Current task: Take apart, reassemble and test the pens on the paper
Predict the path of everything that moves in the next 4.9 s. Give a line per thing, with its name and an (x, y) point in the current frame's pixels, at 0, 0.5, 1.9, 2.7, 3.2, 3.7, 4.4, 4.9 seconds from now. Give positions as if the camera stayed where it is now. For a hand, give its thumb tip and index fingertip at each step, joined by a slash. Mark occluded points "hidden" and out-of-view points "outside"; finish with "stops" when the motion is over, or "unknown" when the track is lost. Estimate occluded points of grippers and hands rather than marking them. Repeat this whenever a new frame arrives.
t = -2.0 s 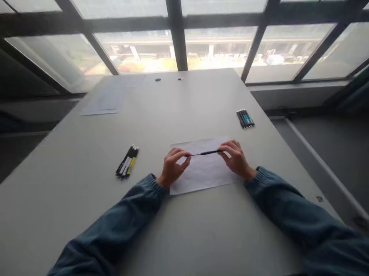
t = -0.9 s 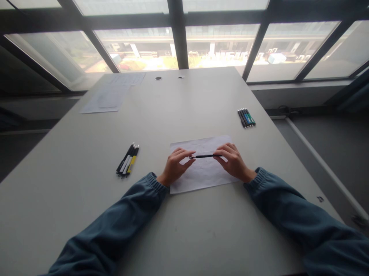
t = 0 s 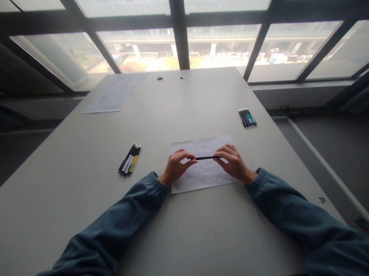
left hand: (197, 162)/(195, 159) (197, 162)/(194, 160) (198, 164)/(196, 160) (192, 157)/(190, 162) (194, 158)/(190, 165) (196, 159)/(196, 157) (195, 159)/(194, 160) (196, 158)/(193, 163)

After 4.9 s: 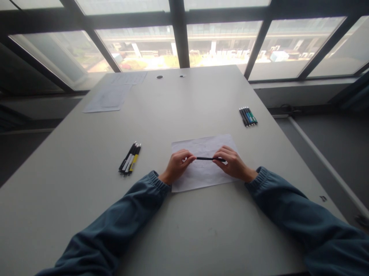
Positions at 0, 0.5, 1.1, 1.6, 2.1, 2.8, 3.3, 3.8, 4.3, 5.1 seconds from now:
black pen with silver tip: (209, 159) (210, 158) (209, 158) (210, 158) (210, 158) (209, 158) (210, 159) (210, 156) (211, 149) (226, 139)
right hand: (214, 161)/(214, 161) (214, 160)/(214, 161) (215, 160)/(214, 160) (215, 160)/(215, 160) (215, 160)/(215, 160) (215, 160)/(214, 161) (215, 160)/(214, 160) (215, 159)/(214, 158) (220, 140)/(216, 143) (240, 119)/(235, 130)

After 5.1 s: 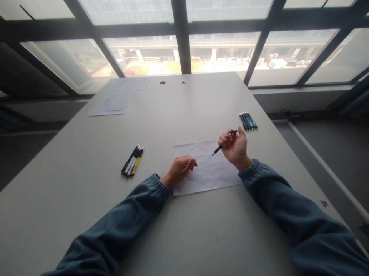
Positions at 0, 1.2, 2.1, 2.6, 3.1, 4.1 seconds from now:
black pen with silver tip: (224, 143) (227, 137) (220, 139) (220, 139) (219, 139) (222, 130)
white sheet of paper: (206, 166) (206, 160) stops
left hand: (195, 160)/(196, 169) (200, 169)/(202, 158) unknown
right hand: (237, 124)/(232, 135) (214, 135)/(217, 139) (209, 140)/(213, 143) (209, 141)/(213, 143) (209, 141)/(213, 143) (215, 138)/(217, 128)

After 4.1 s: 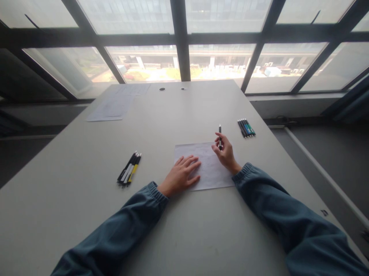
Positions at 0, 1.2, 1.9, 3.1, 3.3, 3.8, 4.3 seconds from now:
black pen with silver tip: (220, 137) (220, 137) (238, 139) (238, 135) (239, 132) (239, 130) (240, 129)
right hand: (213, 145)/(215, 135) (212, 149)/(211, 139) (238, 144)/(238, 137) (242, 144)/(242, 145) (242, 141)/(242, 142) (243, 138)/(243, 140) (243, 138)/(244, 139)

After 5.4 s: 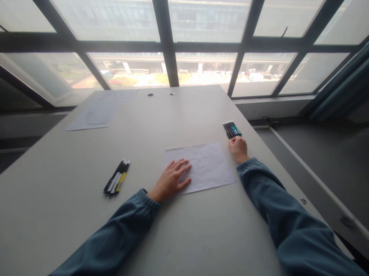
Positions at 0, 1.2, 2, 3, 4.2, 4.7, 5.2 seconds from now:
black pen with white label: (114, 176) (114, 176) (111, 177) (173, 163) (190, 159) stops
left hand: (189, 180)/(192, 166) (119, 166)/(118, 165) (116, 169)/(118, 167) (170, 162)/(167, 160) (176, 164)/(177, 160) stops
right hand: (231, 141)/(232, 142) (211, 155)/(210, 154) (212, 154)/(211, 155) (198, 162)/(196, 160) (205, 157)/(206, 156) stops

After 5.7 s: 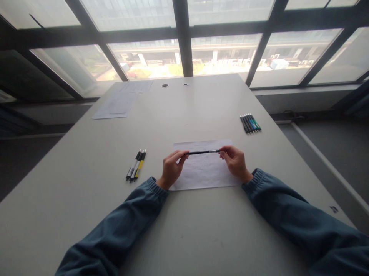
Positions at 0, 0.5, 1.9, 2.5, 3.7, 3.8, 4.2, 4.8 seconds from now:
left hand: (188, 156)/(190, 153) (188, 156)/(190, 154) (188, 157)/(190, 155) (188, 157)/(189, 156) (188, 157)/(189, 158) stops

